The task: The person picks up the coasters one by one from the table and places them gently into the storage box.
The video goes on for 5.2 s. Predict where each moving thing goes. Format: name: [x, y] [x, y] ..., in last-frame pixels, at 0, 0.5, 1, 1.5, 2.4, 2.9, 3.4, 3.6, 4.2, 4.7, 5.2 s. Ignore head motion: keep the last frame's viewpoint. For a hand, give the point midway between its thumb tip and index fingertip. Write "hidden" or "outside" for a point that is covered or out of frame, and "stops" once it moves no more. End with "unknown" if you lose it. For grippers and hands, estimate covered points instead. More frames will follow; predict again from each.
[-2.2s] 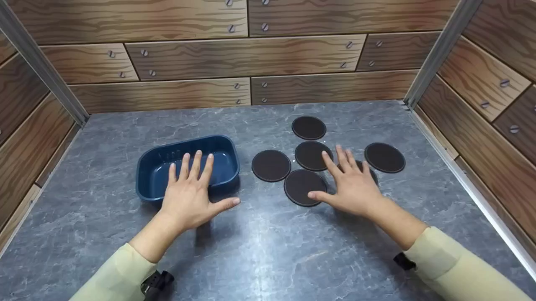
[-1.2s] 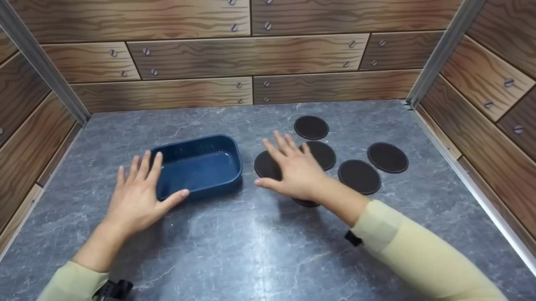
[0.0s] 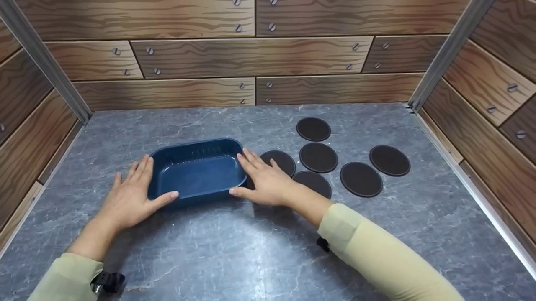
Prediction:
blue storage box: [202, 177] [208, 183] [218, 194] [225, 200] [234, 203] [240, 203] stops

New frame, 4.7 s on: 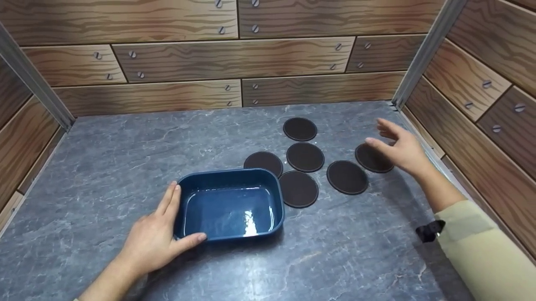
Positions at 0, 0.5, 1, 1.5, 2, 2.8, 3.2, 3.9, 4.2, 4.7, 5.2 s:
round dark brown coaster: [374, 158] [374, 158] [374, 158] [373, 157] [374, 157] [375, 148] [349, 137] [274, 161] [251, 178] [232, 199] [231, 203]
right hand: [377, 134] [386, 145] [382, 153] [381, 156] [380, 158] [383, 144] [361, 133] [290, 158] [266, 174] [246, 193] [244, 200]

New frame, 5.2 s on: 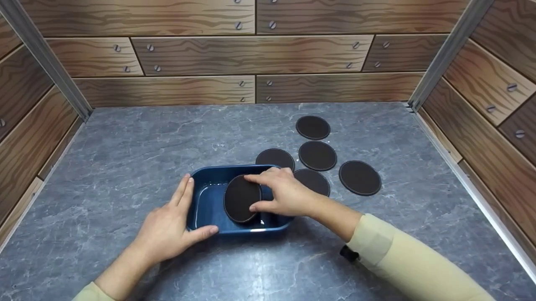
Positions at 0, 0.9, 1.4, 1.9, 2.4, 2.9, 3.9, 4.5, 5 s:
right hand: [256, 196] [281, 173] [349, 144] [369, 162] [367, 171] [366, 174] stops

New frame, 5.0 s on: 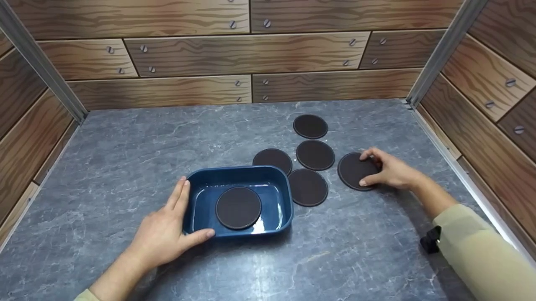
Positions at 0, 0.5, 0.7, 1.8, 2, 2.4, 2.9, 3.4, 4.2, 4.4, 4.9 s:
round dark brown coaster: [358, 171] [360, 165] [357, 161] [283, 170] [270, 176] [253, 189] [242, 198] [242, 200] [238, 206] stops
right hand: [365, 174] [367, 164] [365, 160] [295, 170] [282, 175] [265, 187] [254, 196] [253, 200] [259, 188] [274, 171] [318, 142]

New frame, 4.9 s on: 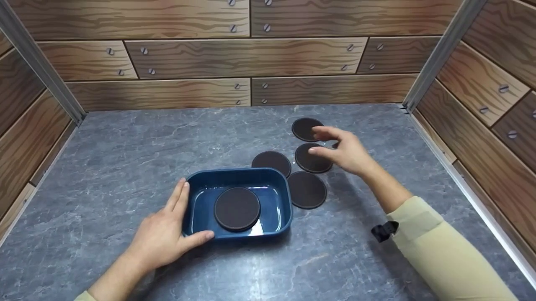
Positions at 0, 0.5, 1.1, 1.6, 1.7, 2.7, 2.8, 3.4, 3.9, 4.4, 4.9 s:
round dark brown coaster: [314, 158] [314, 158] [314, 158] [314, 158] [314, 158] [314, 157] [314, 156] [318, 152] [322, 152] [315, 145] [284, 151]
right hand: [317, 145] [328, 150] [326, 155] [325, 158] [324, 158] [323, 161] [324, 160] [329, 151] [333, 151] [325, 144] [297, 151]

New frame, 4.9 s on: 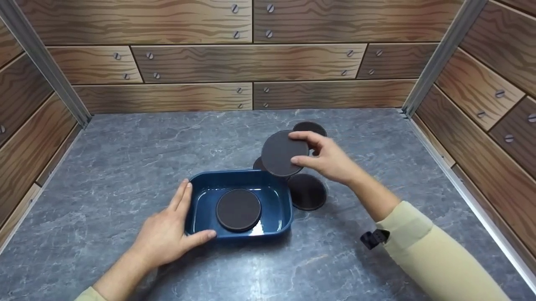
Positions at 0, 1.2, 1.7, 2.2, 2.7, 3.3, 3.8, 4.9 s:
round dark brown coaster: [285, 153] [240, 200] [240, 203] [239, 204] stops
right hand: [298, 153] [251, 197] [250, 200] [249, 201] [255, 189] [304, 161] [315, 173] [314, 190]

